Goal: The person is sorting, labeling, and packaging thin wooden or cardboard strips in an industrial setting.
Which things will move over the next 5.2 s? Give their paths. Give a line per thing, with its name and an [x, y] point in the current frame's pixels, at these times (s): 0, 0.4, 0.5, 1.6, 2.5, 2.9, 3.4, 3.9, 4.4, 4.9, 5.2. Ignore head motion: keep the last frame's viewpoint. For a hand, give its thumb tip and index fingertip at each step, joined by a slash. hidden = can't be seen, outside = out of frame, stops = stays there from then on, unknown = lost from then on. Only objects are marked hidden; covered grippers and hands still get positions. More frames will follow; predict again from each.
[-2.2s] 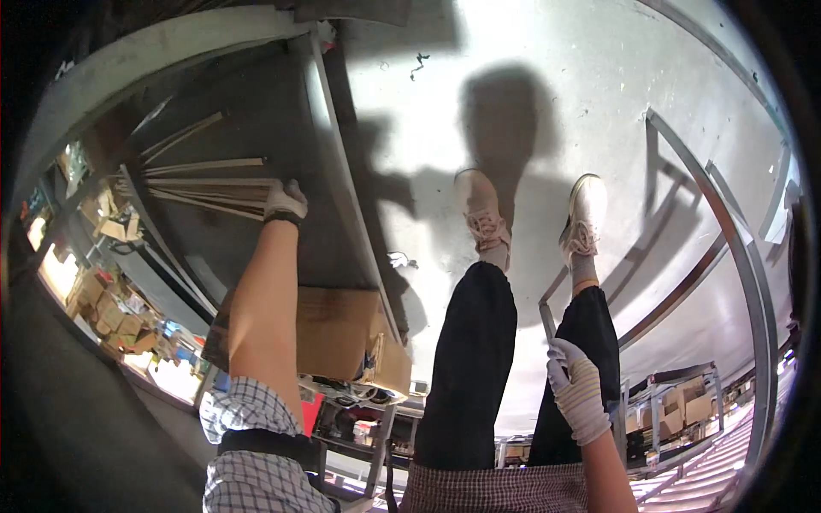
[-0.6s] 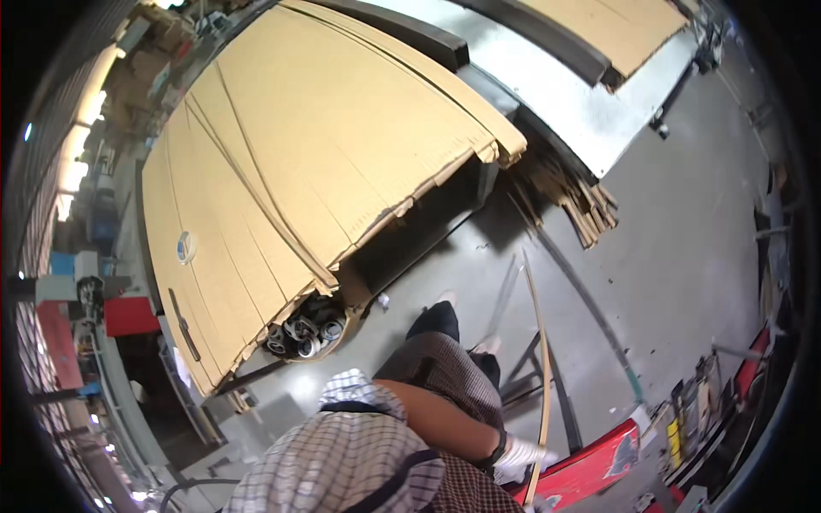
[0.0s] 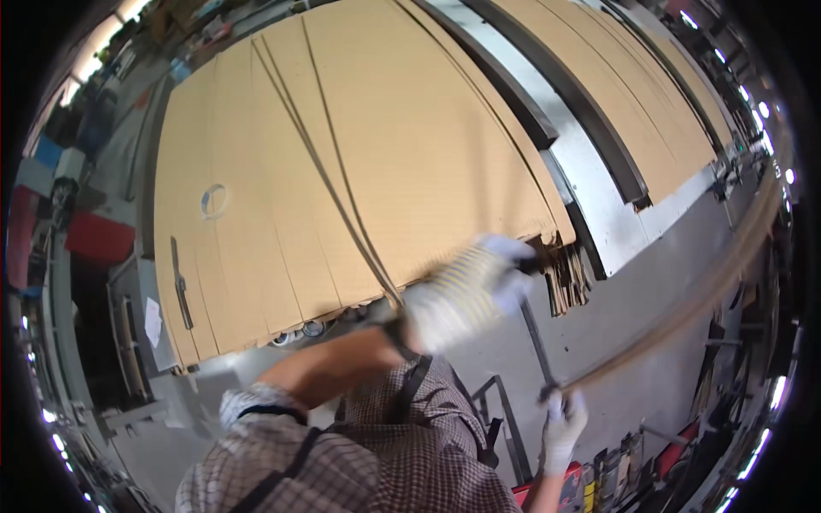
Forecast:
thin cardboard strip: [686, 308] [402, 157] [386, 173] [491, 180] [499, 167] [498, 187] [490, 168] [491, 167] [496, 174] [489, 134] hidden
bunch of thin cardboard strips: [327, 180] [327, 165] [335, 160] [498, 167] [498, 163] [498, 181] [487, 163] [487, 164] [491, 172] [483, 135] hidden
left hand: [519, 286]/[522, 255] [384, 257]/[366, 267] [390, 250]/[373, 261] [582, 298]/[575, 302] [569, 287]/[563, 287] [568, 289]/[560, 288] [566, 289]/[564, 293] [553, 269]/[551, 272] [559, 258]/[558, 266] [568, 263]/[566, 265] [539, 311]/[520, 310]
right hand: [553, 393]/[552, 389] [406, 288]/[407, 291] [411, 300]/[408, 299] [532, 193]/[508, 203] [503, 169]/[490, 122] [487, 160]/[476, 122] [485, 120]/[484, 114] [484, 122]/[495, 80] [489, 139]/[479, 102] [509, 100]/[499, 99] [471, 113]/[461, 104]

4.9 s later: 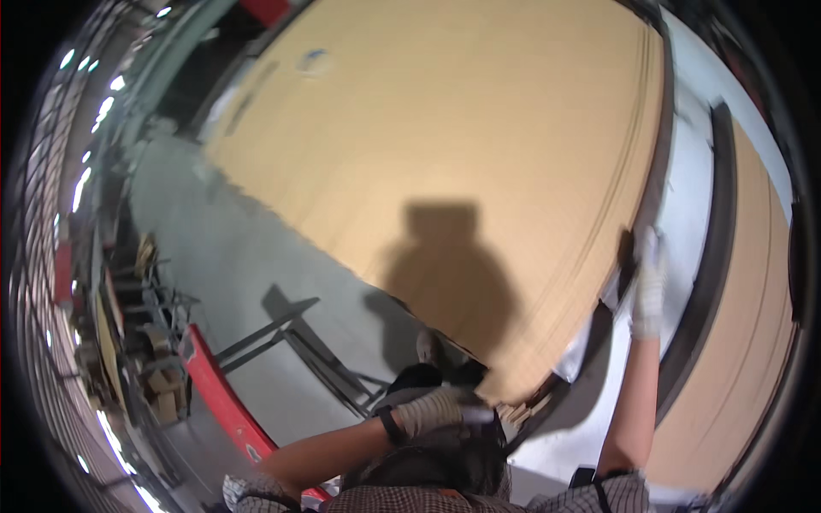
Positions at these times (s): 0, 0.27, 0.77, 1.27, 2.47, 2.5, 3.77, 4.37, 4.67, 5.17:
roll of clear tape: [312, 60] [312, 60] [312, 60] [318, 68] [225, 74] [230, 67] hidden hidden hidden hidden
flat metal knife: [250, 99] [250, 99] [250, 99] [250, 99] [239, 60] [243, 54] hidden hidden hidden hidden
shiny square metal bar: hidden [309, 4] [309, 4] [309, 4] [282, 18] [281, 11] hidden hidden hidden hidden
left hand: [487, 419]/[489, 417] [411, 412]/[410, 392] [230, 270]/[238, 256] [206, 156]/[212, 152] [227, 121]/[242, 121] [222, 119]/[237, 118] outside outside outside outside
right hand: [645, 239]/[643, 227] [588, 206]/[595, 188] [302, 109]/[317, 84] [317, 89]/[325, 87] [227, 94]/[238, 80] [231, 88]/[243, 74] outside outside outside [483, 28]/[477, 32]

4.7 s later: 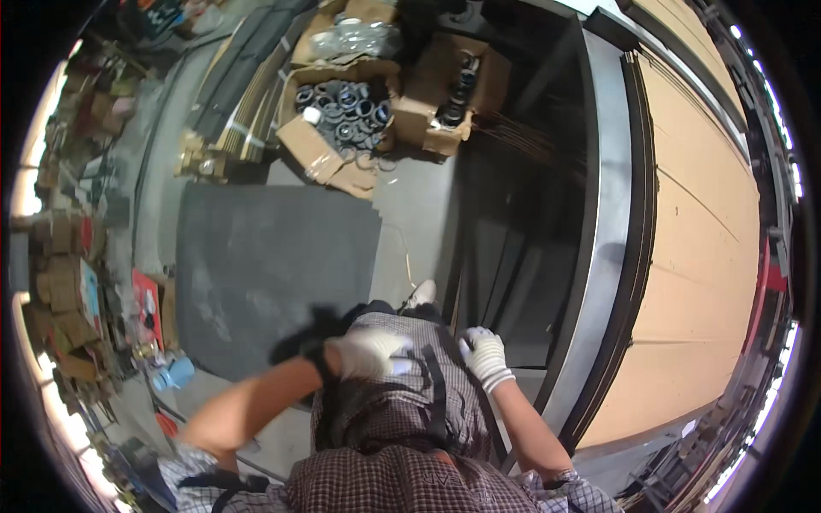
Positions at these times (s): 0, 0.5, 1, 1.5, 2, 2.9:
long square metal bar: [511, 276] [511, 276] [552, 219] [444, 189] [385, 115] [596, 181]
left hand: [402, 360]/[405, 340] [429, 224]/[426, 217] [413, 215]/[407, 196] [434, 193]/[413, 167] [385, 77]/[387, 94] [584, 35]/[573, 33]
right hand: [460, 338]/[465, 332] [478, 267]/[482, 273] [540, 206]/[562, 212] [473, 221]/[478, 206] [435, 192]/[427, 189] [571, 379]/[585, 396]

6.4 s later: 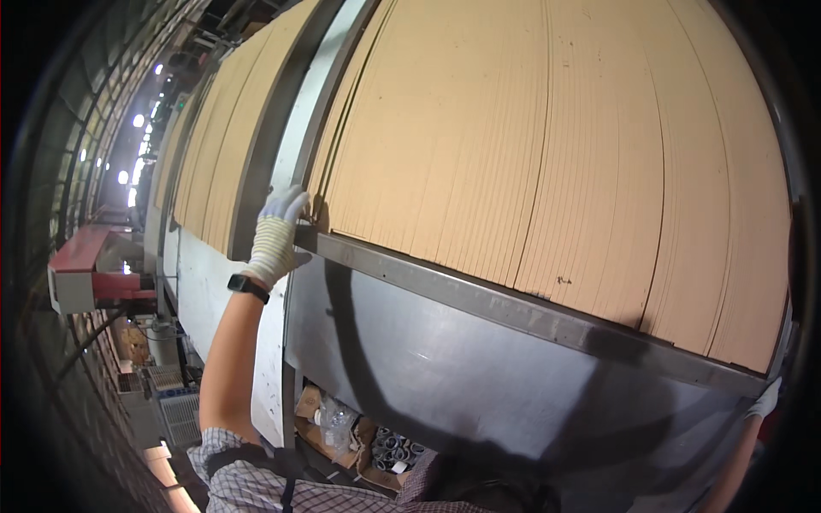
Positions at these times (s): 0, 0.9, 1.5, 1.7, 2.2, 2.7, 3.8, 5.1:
long square metal bar: [539, 317] [539, 317] [539, 317] [539, 317] [539, 317] [488, 430] [528, 381] [553, 411]
shiny square metal bar: hidden [772, 193] [779, 162] [780, 176] [782, 262] [782, 262] [782, 262] [786, 228]
dark square metal bar: [331, 90] [345, 59] [357, 50] [343, 60] [307, 167] [312, 116] stops
wide batch of cardboard strips: [545, 141] [548, 125] [593, 116] [578, 125] [543, 199] [549, 202] [552, 207] [585, 217]
left hand: [307, 242]/[306, 198] [298, 183]/[284, 158] [320, 141]/[317, 158] [300, 180]/[298, 189] [271, 308]/[276, 314] [275, 286]/[297, 295] [249, 258]/[269, 261] unknown

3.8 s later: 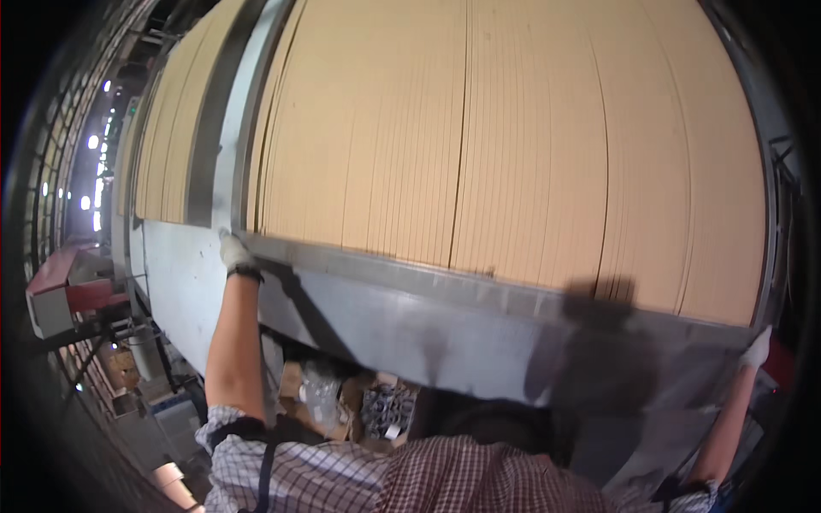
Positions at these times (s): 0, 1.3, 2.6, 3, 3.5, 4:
long square metal bar: [500, 296] [541, 334] [533, 331] [559, 367] [580, 426] [591, 351]
shiny square metal bar: [765, 160] [756, 119] [749, 164] stops
wide batch of cardboard strips: [500, 128] [543, 141] [570, 81] stops
right hand: [769, 323]/[760, 320] [762, 145]/[769, 166] [752, 342]/[737, 345] [737, 381]/[723, 383] [705, 445]/[692, 453] [703, 437]/[703, 429]

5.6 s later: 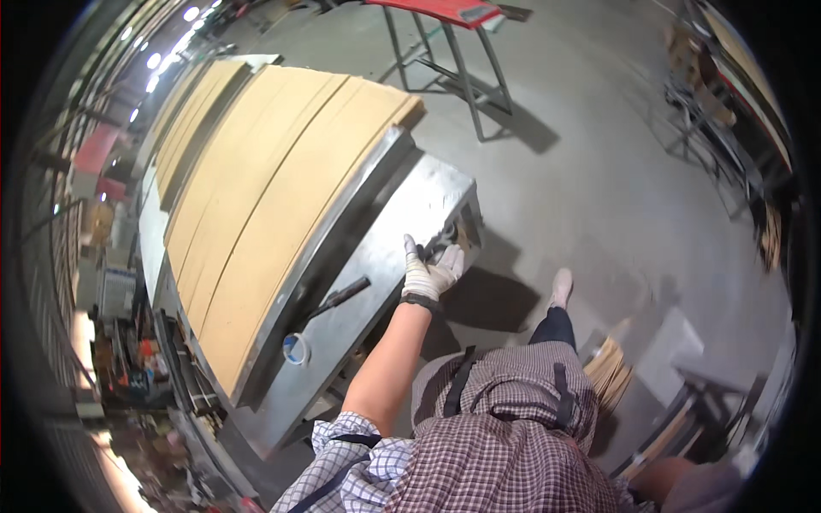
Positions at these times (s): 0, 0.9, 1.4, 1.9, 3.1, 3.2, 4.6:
stack of white paper labels: [421, 224] [462, 35] [397, 38] [411, 68] [357, 62] [358, 62] [317, 57]
white label with red print: hidden hidden [414, 46] [373, 138] [367, 135] stops
left hand: [406, 238]/[441, 247] [493, 59]/[506, 64] [419, 49]/[422, 59] [433, 80]/[429, 91] [383, 86]/[380, 93] [383, 87]/[381, 93] [344, 71]/[344, 80]

